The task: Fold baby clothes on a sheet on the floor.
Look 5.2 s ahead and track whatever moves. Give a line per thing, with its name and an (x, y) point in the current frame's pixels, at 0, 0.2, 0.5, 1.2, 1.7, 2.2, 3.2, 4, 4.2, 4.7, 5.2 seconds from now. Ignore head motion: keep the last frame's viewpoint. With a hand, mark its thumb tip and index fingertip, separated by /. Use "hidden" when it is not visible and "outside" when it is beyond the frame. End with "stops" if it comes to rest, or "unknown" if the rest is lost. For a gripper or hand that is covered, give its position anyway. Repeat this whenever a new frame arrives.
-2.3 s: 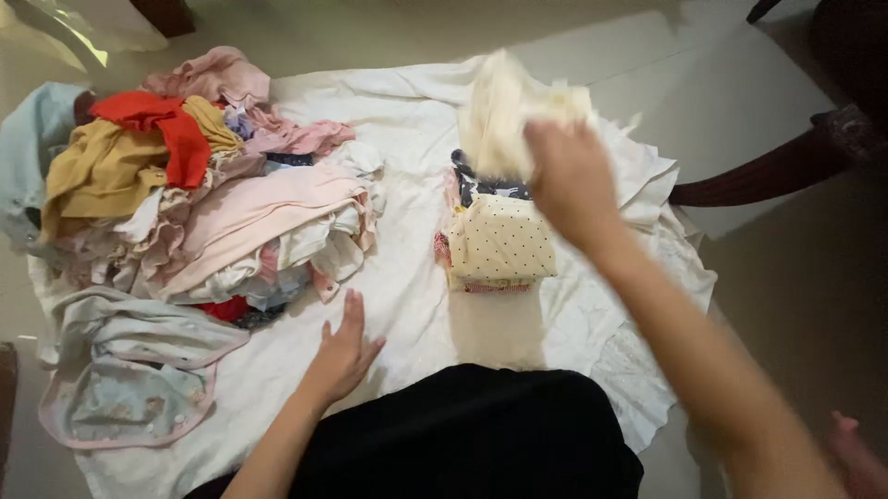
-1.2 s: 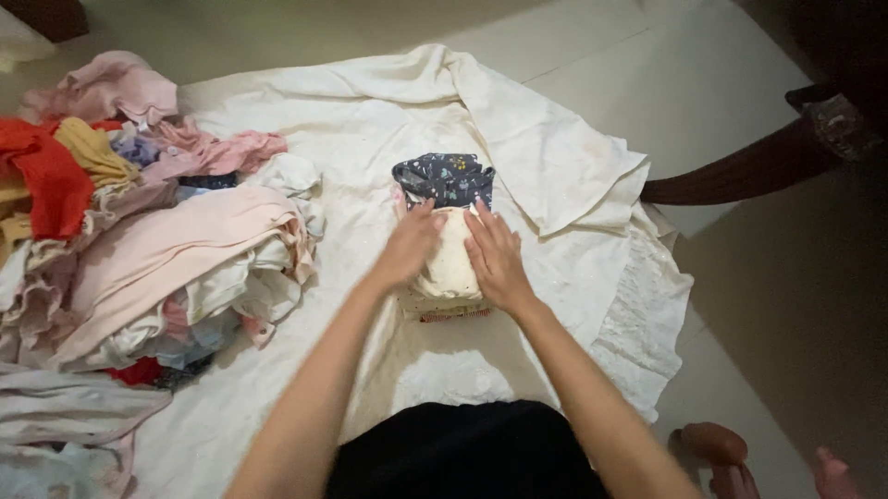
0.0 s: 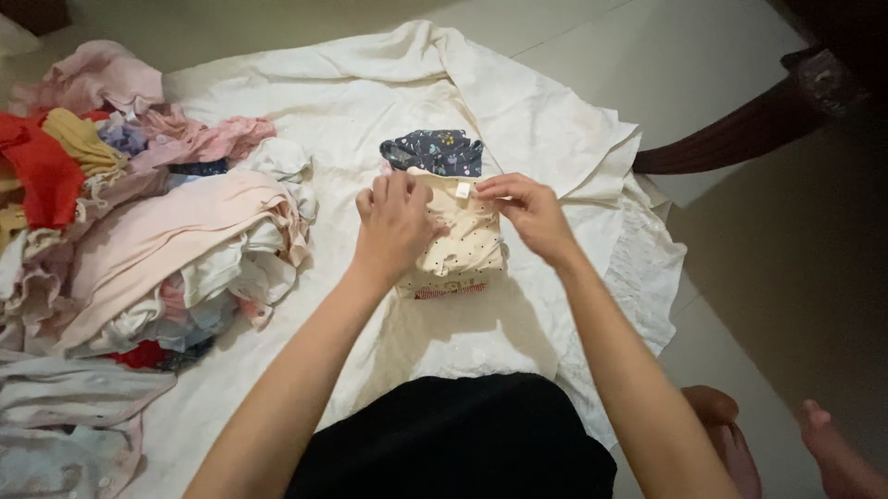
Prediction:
cream polka-dot baby top: (452, 225) (454, 227) (458, 228) (439, 214) (442, 209) (452, 212) (437, 229) (436, 229) (440, 221) stops
left hand: (445, 231)/(427, 200) (446, 243)/(435, 234) (463, 275)/(440, 219) (429, 191)/(423, 180) (455, 249)/(444, 240) (461, 224)/(448, 232) (442, 223)/(436, 213) (422, 248)/(404, 248) (427, 238)/(387, 214) (465, 229)/(454, 191) (444, 224)/(430, 179)
right hand: (494, 209)/(478, 199) (479, 234)/(467, 214) (488, 225)/(487, 218) (464, 249)/(460, 228) (461, 266)/(462, 206) (494, 263)/(495, 251) (452, 267)/(444, 235) (474, 223)/(477, 200) (497, 212)/(499, 192) (466, 230)/(465, 193) (456, 233)/(465, 194)

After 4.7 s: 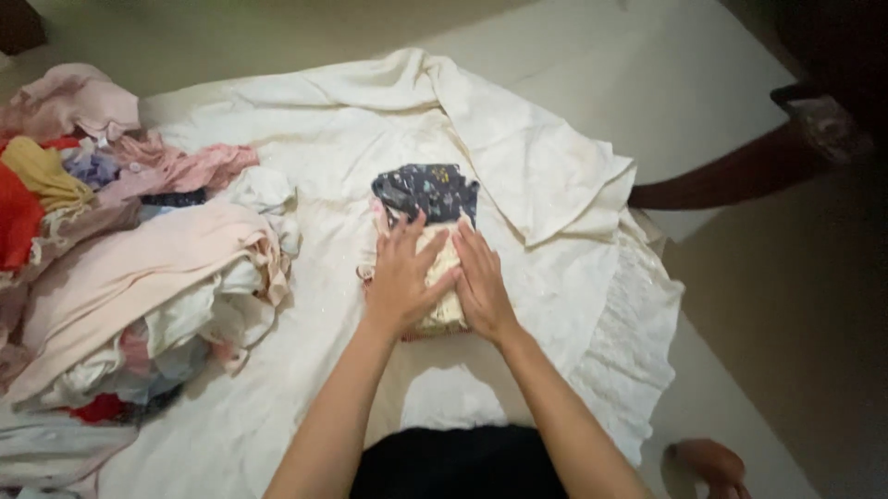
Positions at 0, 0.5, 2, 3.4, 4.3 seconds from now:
light blue dotted baby shirt: hidden outside outside hidden (132, 343)
left hand: (456, 271)/(444, 231) (434, 267)/(419, 220) outside unknown
right hand: (457, 270)/(455, 232) (446, 273)/(455, 232) outside unknown

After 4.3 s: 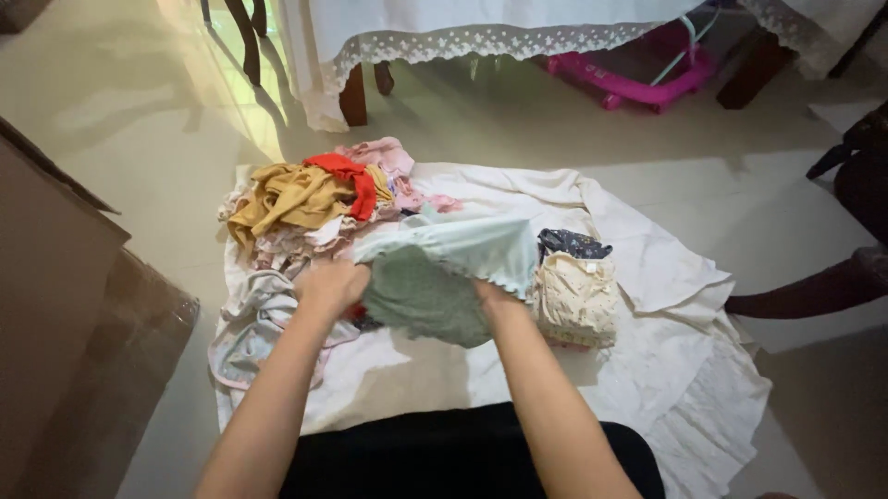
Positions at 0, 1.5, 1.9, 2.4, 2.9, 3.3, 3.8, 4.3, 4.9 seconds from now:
light blue dotted baby shirt: (441, 274) (466, 302) (441, 329) (466, 346) (401, 303) (418, 282) (449, 249) (472, 289) (451, 273)
left hand: (367, 268)/(363, 285) (426, 310)/(410, 279) (484, 319)/(479, 310) (470, 308)/(467, 302) (364, 263)/(378, 269) (376, 245)/(351, 234) (389, 292)/(385, 285) (476, 265)/(456, 253) (439, 294)/(421, 275)
right hand: (453, 256)/(447, 245) (456, 293)/(460, 263) (476, 309)/(465, 305) (438, 298)/(420, 297) (486, 246)/(464, 245) (476, 210)/(472, 185) (503, 201)/(495, 179) (468, 213)/(475, 202) (484, 220)/(495, 188)

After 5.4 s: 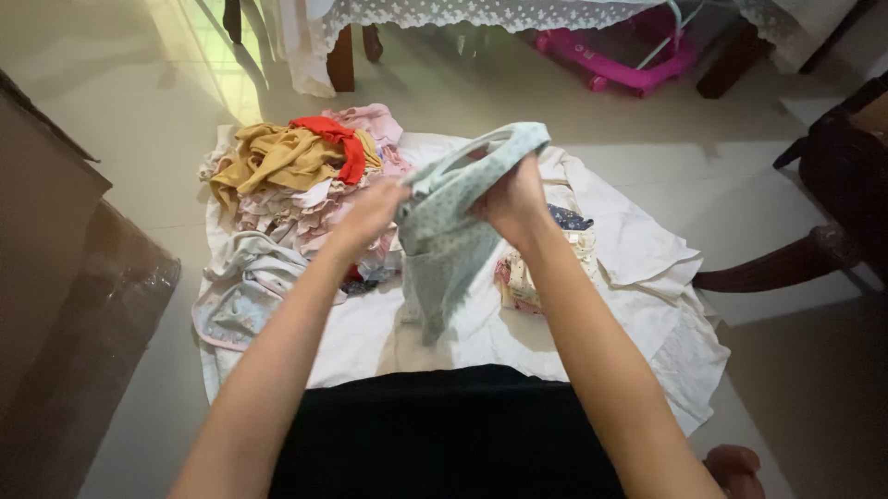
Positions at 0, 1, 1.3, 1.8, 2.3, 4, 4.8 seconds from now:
light blue dotted baby shirt: (451, 222) (409, 189) (407, 175) (404, 169) (436, 144) (429, 246) (386, 303)
left hand: (407, 192)/(410, 197) (323, 76)/(301, 23) (307, 45)/(306, 19) (324, 45)/(320, 30) (359, 25)/(346, 5) (381, 215)/(372, 186) (288, 293)/(296, 295)
right hand: (526, 135)/(473, 148) (560, 89)/(549, 79) (552, 90)/(554, 46) (531, 107)/(539, 89) (592, 44)/(574, 37) unknown

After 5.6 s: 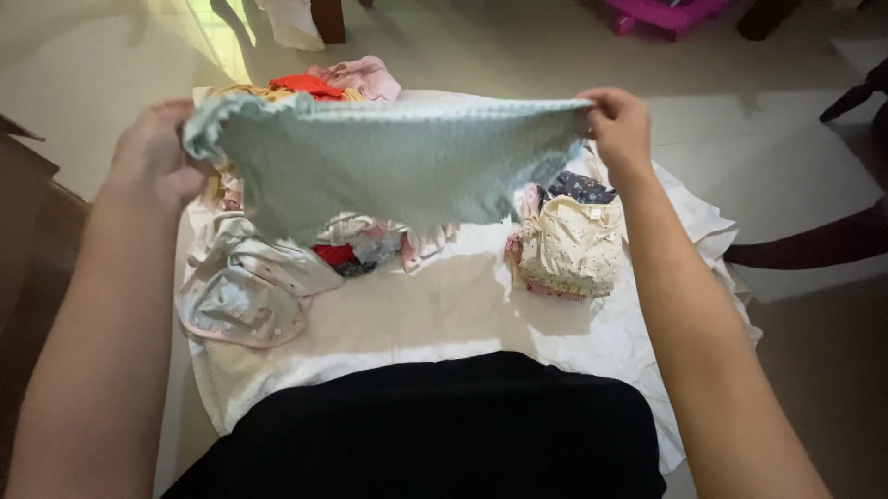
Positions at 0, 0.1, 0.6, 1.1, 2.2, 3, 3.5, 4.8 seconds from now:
light blue dotted baby shirt: (395, 159) (389, 147) (388, 307) (401, 308) (396, 324) (405, 321) (402, 314) (371, 332)
left hand: (192, 109)/(203, 103) (180, 103)/(179, 94) (265, 340)/(269, 340) (277, 310)/(280, 315) (268, 321)/(269, 325) (310, 339)/(317, 296) (295, 293)/(291, 284) (465, 348)/(463, 326)
right hand: (584, 115)/(575, 106) (597, 105)/(591, 100) (541, 347)/(536, 339) (517, 304)/(518, 300) (516, 326)/(509, 320) (495, 333)/(502, 303) (507, 277)/(503, 276) (481, 320)/(488, 315)

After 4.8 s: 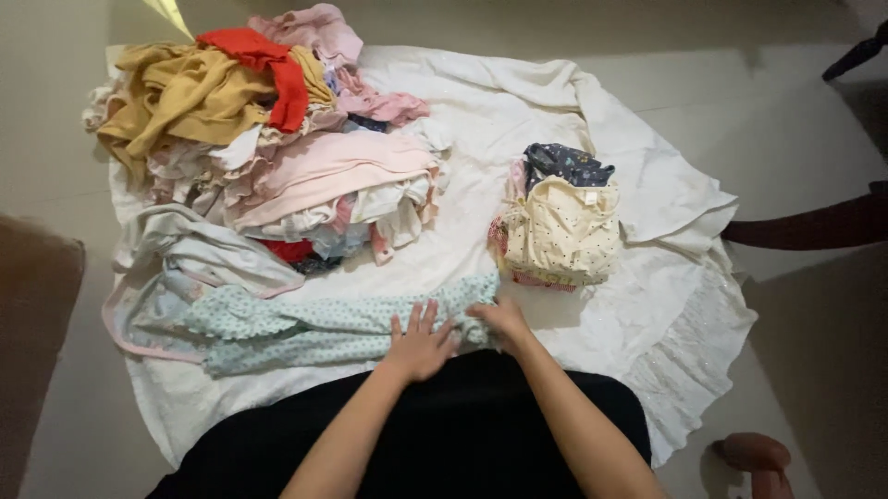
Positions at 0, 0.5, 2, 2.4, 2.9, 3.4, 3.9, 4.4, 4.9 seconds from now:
light blue dotted baby shirt: (347, 328) (324, 325) (358, 308) (371, 305) (370, 302) (429, 297) (549, 275) (647, 117) (593, 175)
left hand: (452, 343)/(449, 316) (368, 297)/(375, 305) (354, 320)/(325, 315) (375, 330)/(364, 294) (357, 291)/(363, 302) (408, 292)/(419, 268) (537, 260)/(527, 240) (633, 116)/(616, 109) (581, 171)/(575, 166)
right hand: (469, 311)/(476, 302) (403, 321)/(404, 309) (384, 336)/(371, 303) (380, 337)/(377, 300) (383, 325)/(384, 294) (459, 304)/(484, 266) (560, 306)/(567, 250) (663, 134)/(659, 106) (608, 184)/(602, 167)

